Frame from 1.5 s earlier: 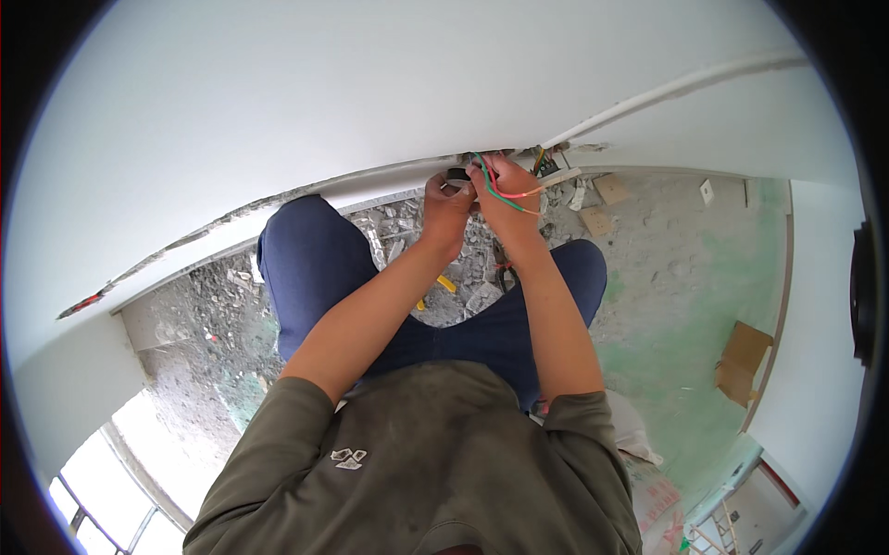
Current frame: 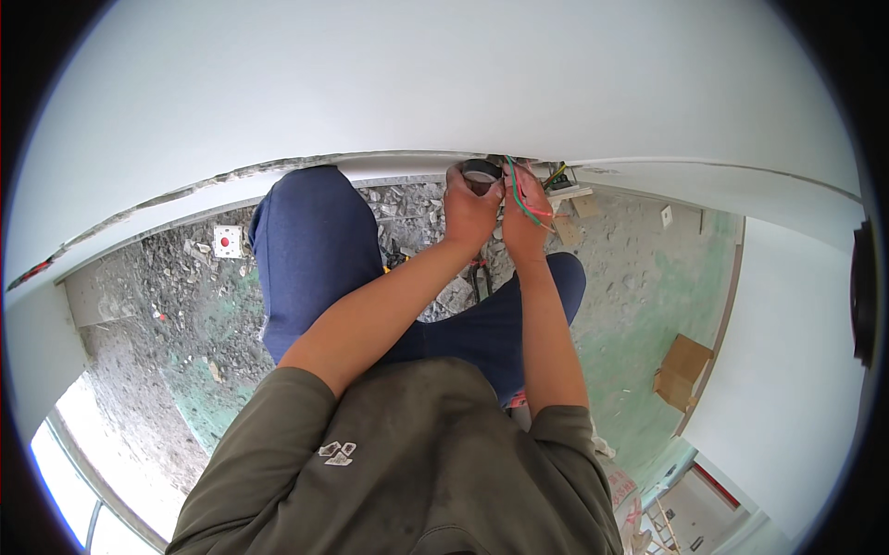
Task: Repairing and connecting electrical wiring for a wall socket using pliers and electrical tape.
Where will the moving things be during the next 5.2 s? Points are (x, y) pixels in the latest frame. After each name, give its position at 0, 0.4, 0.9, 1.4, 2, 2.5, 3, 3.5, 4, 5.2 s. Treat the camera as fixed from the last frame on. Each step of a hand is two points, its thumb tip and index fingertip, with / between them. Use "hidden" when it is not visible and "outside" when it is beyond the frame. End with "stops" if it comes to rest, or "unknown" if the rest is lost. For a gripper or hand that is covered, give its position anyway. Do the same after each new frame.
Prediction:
black electrical tape roll: (479, 172) (491, 170) (503, 173) (504, 176) (506, 184) (500, 185) (470, 170) (466, 168) (487, 167) (490, 168)
bunch of green, red and yellow wires: (522, 200) (528, 196) (546, 173) (531, 178) (518, 177) (502, 188) (500, 190) (503, 192) (506, 192) (516, 187)
left hand: (498, 182)/(472, 166) (496, 191)/(474, 166) (481, 172)/(505, 183) (486, 161)/(495, 178) (487, 164)/(492, 172) (490, 164)/(488, 172) (467, 178)/(461, 172) (467, 180)/(464, 165) (485, 176)/(481, 157) (495, 162)/(492, 166)
right hand: (511, 183)/(514, 163) (504, 182)/(510, 161) (514, 176)/(511, 167) (519, 178)/(517, 160) (522, 185)/(527, 164) (496, 196)/(503, 195) (464, 183)/(450, 194) (489, 170)/(483, 178) (504, 177)/(503, 164) (508, 191)/(518, 184)

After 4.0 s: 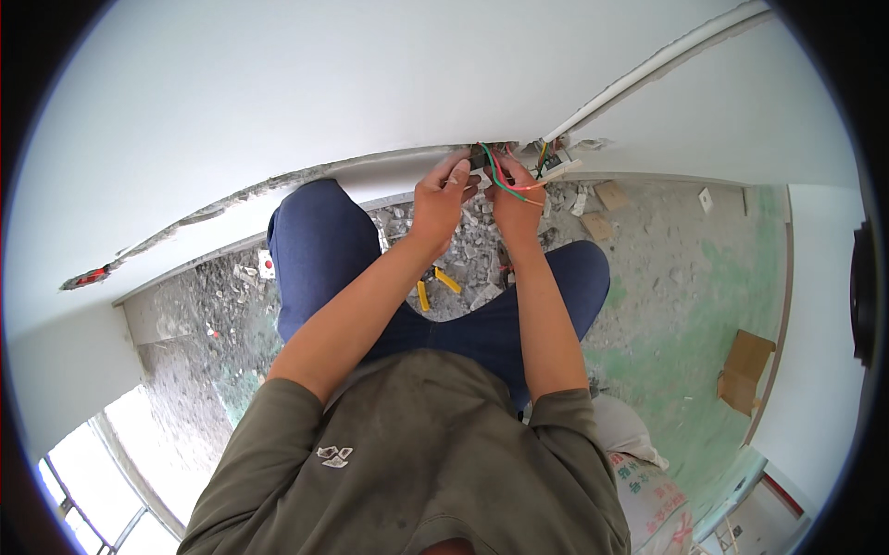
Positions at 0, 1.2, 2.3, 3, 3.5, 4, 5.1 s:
black electrical tape roll: (476, 162) (486, 165) (466, 173) (483, 172) (500, 164) (507, 187) (492, 170)
bunch of green, red and yellow wires: (504, 185) (512, 177) (507, 186) (510, 182) (523, 160) (508, 187) (534, 166)
left hand: (474, 170)/(471, 154) (488, 157)/(489, 163) (469, 186)/(467, 169) (468, 166)/(478, 166) (479, 161)/(491, 167) (487, 172)/(483, 174) (473, 167)/(488, 171)
right hand: (499, 170)/(497, 159) (505, 183)/(515, 174) (492, 172)/(486, 179) (502, 191)/(501, 171) (503, 186)/(511, 170) (502, 200)/(509, 198) (500, 182)/(500, 157)

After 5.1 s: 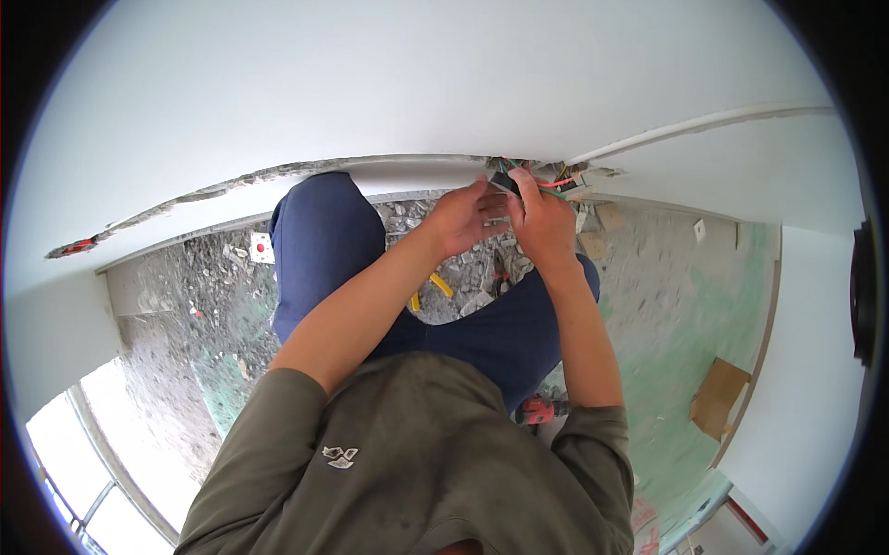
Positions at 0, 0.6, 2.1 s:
black electrical tape roll: (506, 183) (516, 208) (475, 178)
bunch of green, red and yellow wires: (547, 185) (523, 193) (508, 189)
left hand: (485, 177)/(499, 182) (503, 183)/(500, 191) (479, 187)/(477, 178)
right hand: (512, 196)/(516, 172) (515, 218)/(519, 200) (493, 199)/(498, 181)

